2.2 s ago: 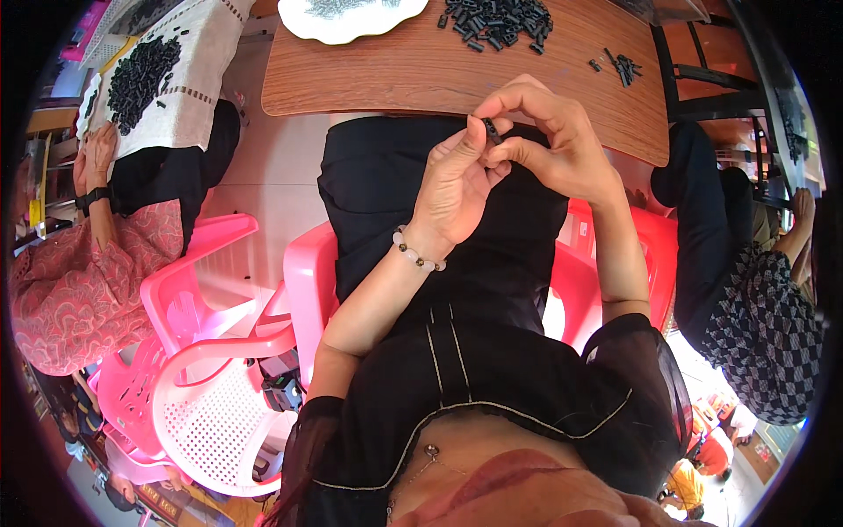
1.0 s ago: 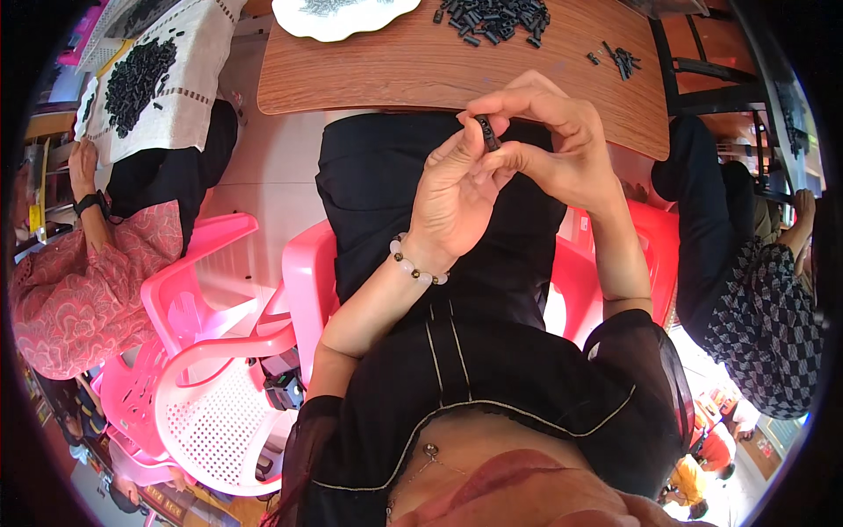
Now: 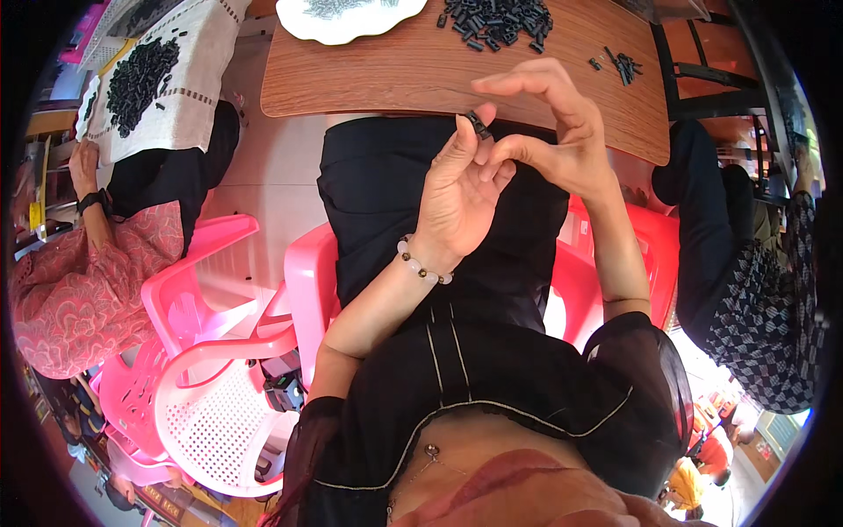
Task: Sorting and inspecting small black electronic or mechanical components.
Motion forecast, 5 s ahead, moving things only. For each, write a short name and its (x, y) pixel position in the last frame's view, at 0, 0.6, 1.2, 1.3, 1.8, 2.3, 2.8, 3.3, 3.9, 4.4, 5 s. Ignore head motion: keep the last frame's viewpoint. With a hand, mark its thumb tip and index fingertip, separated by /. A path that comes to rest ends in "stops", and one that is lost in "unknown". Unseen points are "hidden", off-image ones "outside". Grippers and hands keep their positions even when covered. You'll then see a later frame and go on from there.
black cylindrical plastic assembly: (478, 125) (491, 90) hidden hidden hidden hidden hidden hidden hidden hidden hidden
small black plastic sleeve: hidden hidden hidden hidden hidden hidden (448, 89) (459, 98) (462, 101) (463, 103) (456, 98)
left hand: (455, 118)/(488, 109) (452, 116)/(473, 95) (451, 117)/(469, 101) (451, 117)/(468, 102) (456, 120)/(471, 106) (455, 118)/(472, 107) (431, 98)/(449, 89) (444, 106)/(450, 96) (449, 109)/(454, 101) (450, 109)/(455, 102) (442, 105)/(448, 97)
right hand: (491, 148)/(496, 105) (506, 99)/(519, 89) outside outside outside outside (459, 87)/(461, 82) outside outside outside outside

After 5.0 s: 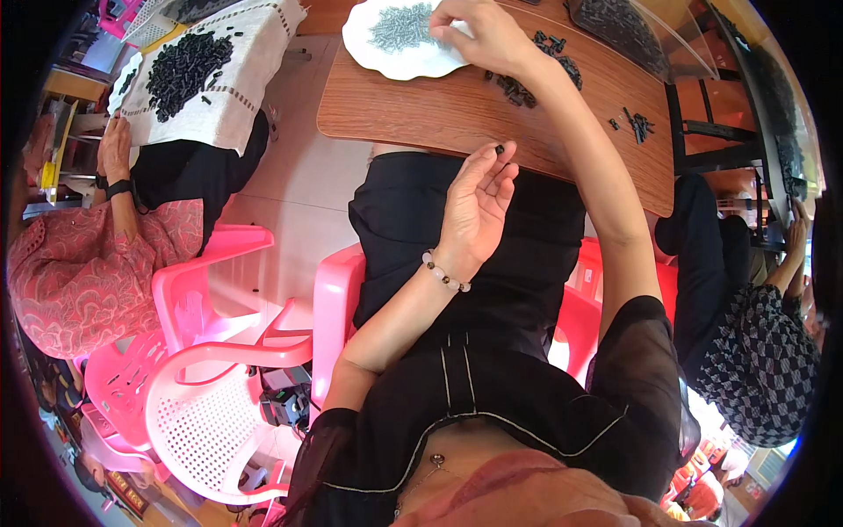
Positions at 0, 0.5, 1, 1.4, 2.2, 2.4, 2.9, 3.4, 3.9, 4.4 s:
small black plastic sleeve: (499, 149) (491, 143) (503, 154) (507, 156) (517, 165) (519, 167) (522, 171) (521, 169) (517, 167) hidden
tiny silver metal spring: hidden (507, 138) (513, 161) hidden hidden hidden hidden hidden hidden hidden
left hand: (487, 153)/(491, 146) (474, 142)/(487, 134) (494, 151)/(503, 143) (497, 154)/(506, 144) (501, 157)/(522, 158) (506, 158)/(527, 162) (508, 162)/(528, 166) (511, 163)/(527, 166) (505, 160)/(522, 166) unknown
right hand: (445, 31)/(446, 30) (518, 147)/(519, 130) (524, 170)/(525, 153) (523, 169)/(526, 144) (526, 178)/(524, 161) (528, 181)/(524, 163) (537, 184)/(531, 160) (568, 124)/(570, 117) (539, 97)/(539, 89) (526, 88)/(527, 82)

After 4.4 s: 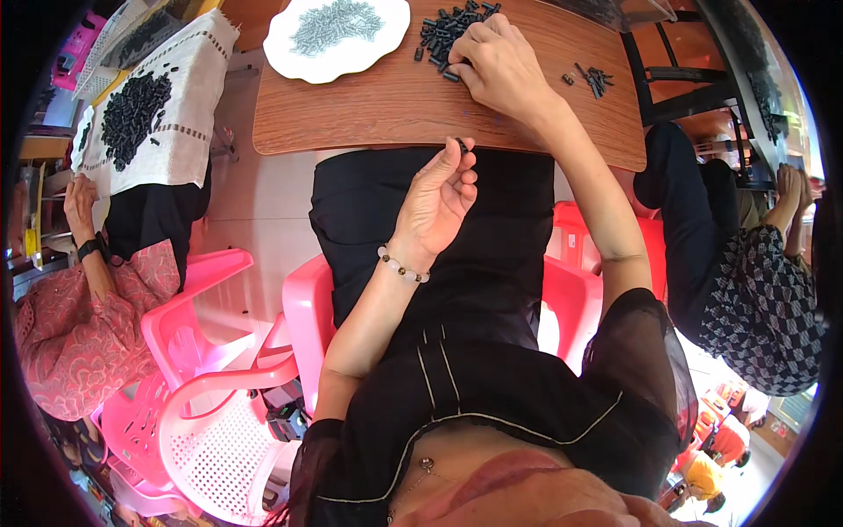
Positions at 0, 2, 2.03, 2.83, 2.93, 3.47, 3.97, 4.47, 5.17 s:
right hand: (463, 62)/(463, 55) (482, 166)/(478, 148) (481, 167)/(479, 149) (480, 167)/(478, 154) (478, 169)/(478, 156) (474, 174)/(480, 165) stops

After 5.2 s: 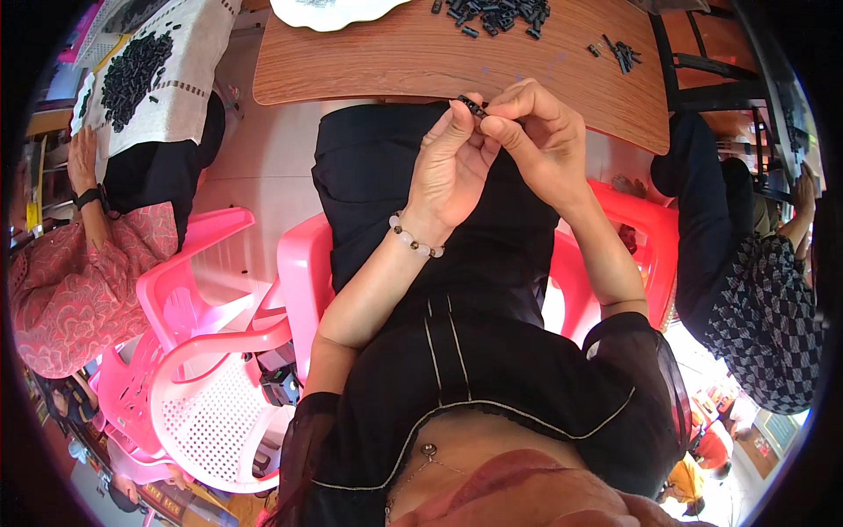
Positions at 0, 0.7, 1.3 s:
small black plastic sleeve: (468, 104) (468, 109) (483, 125)
small black plastic plunger: (481, 113) (481, 119) (497, 138)
left hand: (453, 102)/(474, 99) (460, 112)/(481, 112) (470, 133)/(493, 130)
right hand: (484, 128)/(492, 120) (482, 132)/(493, 114) (498, 162)/(481, 110)

